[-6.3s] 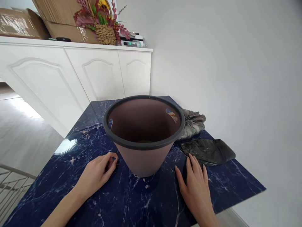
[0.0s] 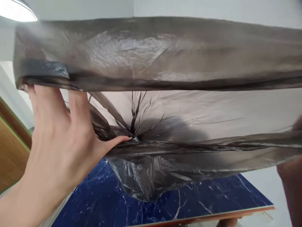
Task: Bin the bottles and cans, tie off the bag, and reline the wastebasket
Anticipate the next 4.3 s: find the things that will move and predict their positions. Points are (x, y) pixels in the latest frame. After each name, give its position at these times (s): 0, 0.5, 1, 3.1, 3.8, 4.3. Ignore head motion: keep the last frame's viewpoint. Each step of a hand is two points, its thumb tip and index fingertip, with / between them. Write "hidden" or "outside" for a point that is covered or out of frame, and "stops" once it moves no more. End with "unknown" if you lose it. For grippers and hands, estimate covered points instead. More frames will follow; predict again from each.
empty black bin liner: (156, 113) (141, 126) (132, 135) (142, 148) (145, 145) (144, 142)

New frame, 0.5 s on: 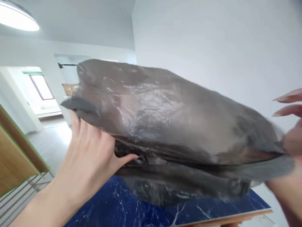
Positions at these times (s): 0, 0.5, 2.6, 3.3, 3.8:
empty black bin liner: (142, 127) (132, 137) (143, 151) (146, 147) (144, 144)

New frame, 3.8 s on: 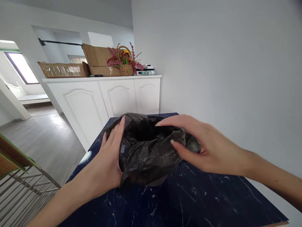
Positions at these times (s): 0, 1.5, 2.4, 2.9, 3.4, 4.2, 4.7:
mauve wastebasket with black rim: (150, 156) (150, 156) (150, 156) (150, 156) (150, 156) (154, 152) (183, 157)
empty black bin liner: (149, 148) (145, 146) (144, 141) (147, 144) (147, 148) (153, 148) (178, 150)
left hand: (135, 164)/(124, 119) (123, 129)/(118, 116) (127, 91)/(125, 99) (137, 111)/(131, 117) (127, 118)/(127, 117) (126, 151)/(123, 146) (112, 157)/(113, 153)
right hand: (174, 144)/(158, 127) (178, 162)/(184, 163) (150, 135)/(152, 118) (177, 121)/(178, 118) (182, 122)/(180, 118) (160, 160)/(169, 159) unknown

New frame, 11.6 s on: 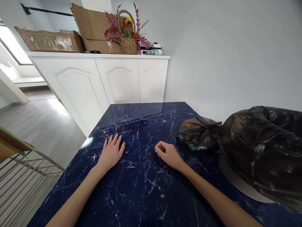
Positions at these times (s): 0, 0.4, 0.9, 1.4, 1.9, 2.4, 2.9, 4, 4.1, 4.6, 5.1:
black bag of bottles and cans: (199, 134) (199, 134) (199, 134) (199, 134) (199, 134) (199, 133) (190, 135) (155, 145) (155, 145) (149, 148) (150, 151)
left hand: (124, 144)/(121, 136) (124, 144)/(121, 136) (124, 144)/(121, 136) (124, 144)/(121, 136) (124, 144)/(121, 137) (123, 144)/(121, 137) (124, 144)/(121, 136) (124, 144)/(122, 137) (124, 144)/(122, 137) (135, 147)/(137, 138) (137, 150)/(141, 146)
right hand: (156, 147)/(157, 153) (156, 147)/(157, 153) (156, 147)/(157, 153) (156, 148)/(157, 153) (180, 131)/(178, 132) (191, 127)/(192, 124) (175, 133)/(177, 128) (167, 139)/(163, 134) (167, 139)/(163, 135) (158, 148)/(154, 142) (160, 149)/(155, 143)

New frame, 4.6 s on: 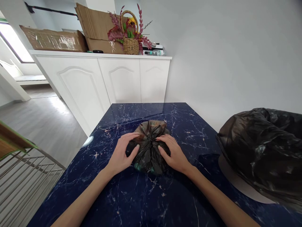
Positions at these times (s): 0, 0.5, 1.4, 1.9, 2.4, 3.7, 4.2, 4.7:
black bag of bottles and cans: (151, 147) (151, 150) (152, 151) (150, 150) (149, 146) (150, 142) stops
left hand: (137, 146)/(139, 137) (138, 149)/(142, 145) (140, 149)/(139, 149) (134, 143)/(134, 144) (126, 138)/(125, 140) (134, 146)/(137, 142) (132, 144)/(136, 145) (142, 152)/(142, 151)
right hand: (160, 147)/(156, 141) (162, 149)/(157, 142) (164, 146)/(159, 142) (167, 143)/(162, 141) (175, 136)/(172, 134) (174, 140)/(172, 139) (171, 144)/(166, 146) (170, 147)/(167, 150)

